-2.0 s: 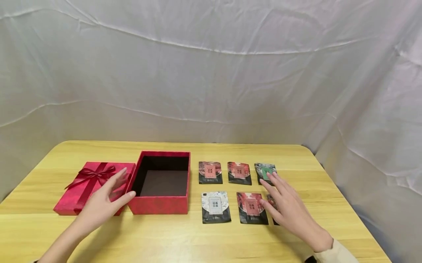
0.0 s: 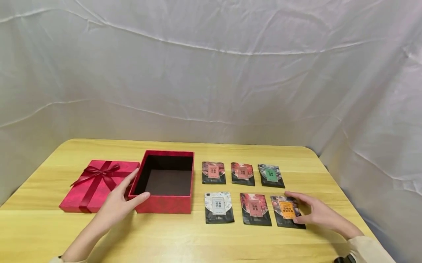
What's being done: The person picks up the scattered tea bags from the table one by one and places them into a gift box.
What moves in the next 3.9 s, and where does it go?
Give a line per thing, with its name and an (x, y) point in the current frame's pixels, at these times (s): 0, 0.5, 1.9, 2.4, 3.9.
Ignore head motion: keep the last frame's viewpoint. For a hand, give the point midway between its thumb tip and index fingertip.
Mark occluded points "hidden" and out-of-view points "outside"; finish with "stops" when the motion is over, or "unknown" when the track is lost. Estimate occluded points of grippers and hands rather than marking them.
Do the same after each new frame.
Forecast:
tea bag with orange label: (288, 211) (287, 211) (271, 203) (259, 194) (228, 170)
right hand: (289, 205) (289, 212) (273, 204) (261, 193) (229, 172)

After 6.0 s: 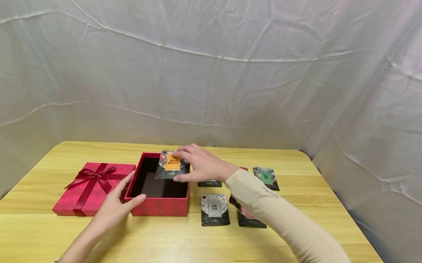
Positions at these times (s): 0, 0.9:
tea bag with orange label: (173, 164) (167, 178)

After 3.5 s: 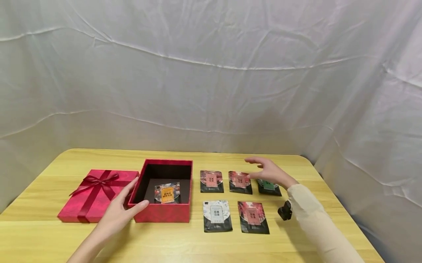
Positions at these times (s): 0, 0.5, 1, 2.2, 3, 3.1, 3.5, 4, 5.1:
tea bag with green label: (268, 186) (268, 186) (268, 186) (267, 184) (262, 178) (260, 177) (254, 177) (248, 177) (226, 185)
right hand: (247, 167) (260, 171) (271, 178) (269, 185) (263, 178) (262, 177) (256, 177) (250, 178) (227, 184)

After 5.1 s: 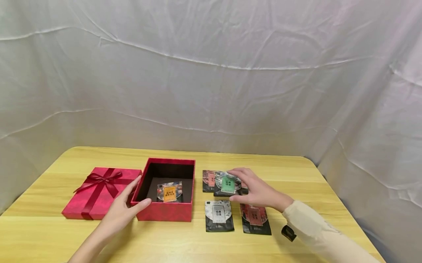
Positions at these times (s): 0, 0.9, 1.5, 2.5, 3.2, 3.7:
tea bag with green label: (228, 185) (203, 173) (188, 173) (168, 176) (168, 194) (168, 194)
right hand: (230, 184) (205, 173) (189, 171) (168, 176) (168, 178) (176, 166)

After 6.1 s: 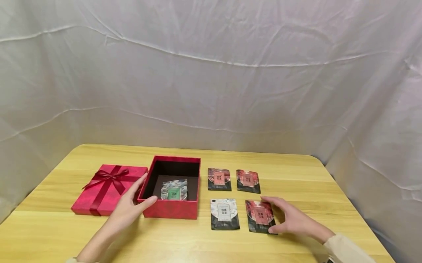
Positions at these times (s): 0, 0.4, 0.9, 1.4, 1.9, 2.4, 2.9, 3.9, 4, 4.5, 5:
red and black tea bag: (261, 216) (261, 217) (261, 218) (261, 217) (260, 211) (259, 208) (254, 201) (240, 196) (237, 197) (225, 197) (219, 181)
right hand: (265, 213) (266, 217) (265, 220) (264, 219) (263, 214) (262, 210) (258, 202) (243, 199) (241, 199) (229, 198) (224, 183)

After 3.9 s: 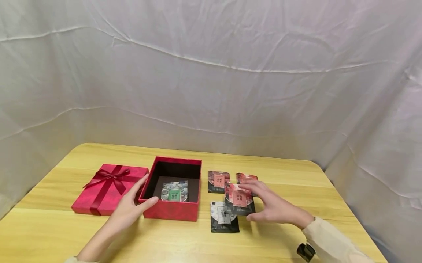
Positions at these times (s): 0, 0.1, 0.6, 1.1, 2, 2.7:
red and black tea bag: (240, 199) (237, 200) (225, 199) (220, 184) (200, 173) (183, 175)
right hand: (243, 201) (241, 202) (229, 200) (224, 186) (204, 175) (185, 174)

